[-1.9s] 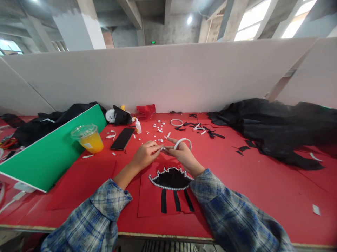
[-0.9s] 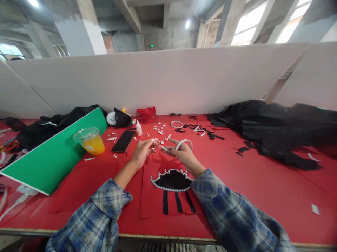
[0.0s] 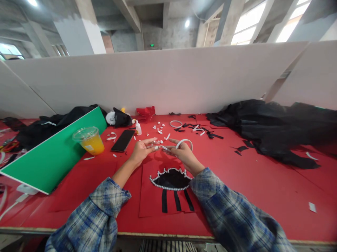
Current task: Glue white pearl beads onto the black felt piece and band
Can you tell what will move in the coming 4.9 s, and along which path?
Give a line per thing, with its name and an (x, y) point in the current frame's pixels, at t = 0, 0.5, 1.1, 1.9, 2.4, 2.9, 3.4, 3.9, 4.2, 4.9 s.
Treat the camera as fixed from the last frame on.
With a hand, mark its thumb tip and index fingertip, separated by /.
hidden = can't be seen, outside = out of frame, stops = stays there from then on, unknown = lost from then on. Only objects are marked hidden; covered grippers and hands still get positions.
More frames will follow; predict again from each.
white tape roll with beaded strip: (184, 146) (184, 146) (184, 146) (180, 147) (179, 147) (177, 146) (178, 146) (181, 147) (181, 146) (177, 147)
left hand: (159, 148)/(158, 139) (153, 147)/(153, 137) (154, 145)/(154, 138) (159, 146)/(157, 139) (158, 145)/(156, 139) (155, 145)/(156, 139) (153, 143)/(152, 136) (160, 146)/(160, 141) (159, 146)/(159, 141) (153, 144)/(153, 137)
right hand: (170, 151)/(168, 139) (170, 151)/(168, 139) (169, 150)/(168, 139) (167, 154)/(159, 147) (166, 155)/(159, 145) (167, 157)/(157, 144) (166, 157)/(158, 144) (169, 155)/(161, 152) (170, 155)/(159, 149) (167, 160)/(155, 146)

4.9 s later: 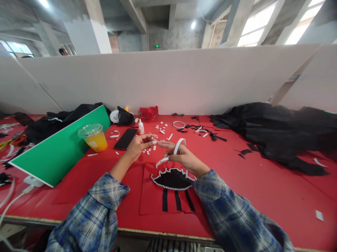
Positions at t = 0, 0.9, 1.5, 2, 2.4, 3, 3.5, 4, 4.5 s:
white tape roll with beaded strip: (180, 146) (181, 145) (180, 145) (182, 145) (183, 145) (183, 145) (182, 146) (183, 144) (189, 146)
right hand: (169, 160)/(158, 145) (169, 158)/(157, 144) (169, 158)/(157, 141) (170, 155)/(161, 139) (170, 154)/(162, 140) (171, 154)/(162, 142) (169, 155)/(160, 141) (171, 154)/(162, 141) (172, 148)/(169, 139)

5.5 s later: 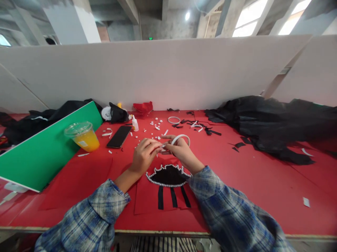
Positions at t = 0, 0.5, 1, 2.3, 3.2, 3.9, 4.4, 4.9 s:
left hand: (162, 148)/(162, 146) (158, 144)/(157, 143) (161, 149)/(161, 146) (163, 152)/(161, 147) (162, 145)/(158, 149) (154, 142)/(153, 147) (143, 146)/(146, 143) (133, 140)/(137, 139)
right hand: (164, 145)/(161, 138) (166, 145)/(164, 138) (163, 146)/(162, 137) (164, 148)/(161, 138) (162, 148)/(160, 140) (163, 148)/(159, 144) (163, 150)/(159, 144) (166, 147)/(162, 140)

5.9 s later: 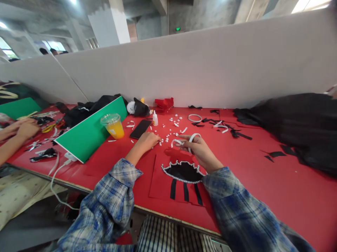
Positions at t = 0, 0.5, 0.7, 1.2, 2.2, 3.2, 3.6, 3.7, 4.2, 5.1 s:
white pearl bead: hidden hidden hidden (161, 139) (170, 138) (174, 141) (174, 142) (174, 142) hidden hidden
left hand: (157, 141)/(159, 144) (158, 141)/(159, 143) (157, 140)/(160, 141) (160, 139)/(160, 140) (172, 138)/(170, 139) (174, 141)/(176, 133) (173, 143)/(176, 133) (173, 143)/(176, 134) (175, 143)/(175, 138) (167, 146)/(165, 148)
right hand: (181, 143)/(178, 136) (177, 144)/(174, 138) (177, 145)/(175, 139) (178, 145)/(176, 139) (180, 145)/(177, 138) (179, 143)/(177, 136) (178, 144)/(176, 136) (177, 144)/(175, 137) (177, 144)/(176, 139) (178, 146)/(176, 145)

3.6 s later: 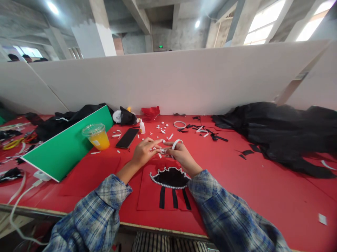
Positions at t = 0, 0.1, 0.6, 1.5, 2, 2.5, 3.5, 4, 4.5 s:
white pearl bead: hidden hidden hidden hidden hidden (155, 141) (161, 144) (163, 146) (164, 150)
left hand: (160, 150)/(162, 140) (160, 150)/(163, 141) (162, 150)/(162, 145) (155, 154)/(153, 156) (151, 145)/(157, 144) (153, 141)/(157, 140) (160, 144)/(161, 145) (160, 147)/(164, 145) (162, 150)/(163, 150)
right hand: (165, 150)/(163, 143) (164, 150)/(162, 144) (164, 151)/(163, 146) (165, 153)/(163, 152) (167, 151)/(166, 147) (169, 149)/(166, 144) (166, 149)/(165, 145) stops

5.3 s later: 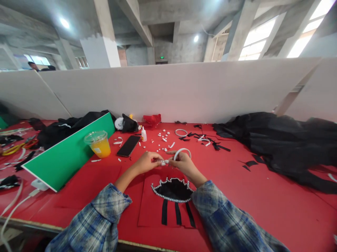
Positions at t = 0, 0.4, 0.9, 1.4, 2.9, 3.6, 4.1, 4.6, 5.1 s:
white pearl bead: hidden hidden (161, 147) (164, 148) (167, 160) hidden hidden hidden hidden
left hand: (164, 163)/(163, 164) (152, 148)/(156, 146) (157, 150)/(161, 151) (161, 147)/(164, 148) (169, 159)/(164, 162) (165, 160)/(166, 160) (165, 158)/(162, 162) (163, 161)/(161, 165) (146, 171)/(144, 172)
right hand: (168, 160)/(166, 153) (169, 161)/(168, 154) (169, 161)/(167, 155) (169, 158)/(168, 152) (167, 160)/(171, 160) (168, 158)/(167, 153) (166, 158)/(164, 155) (171, 152)/(169, 160) (166, 162)/(165, 160)

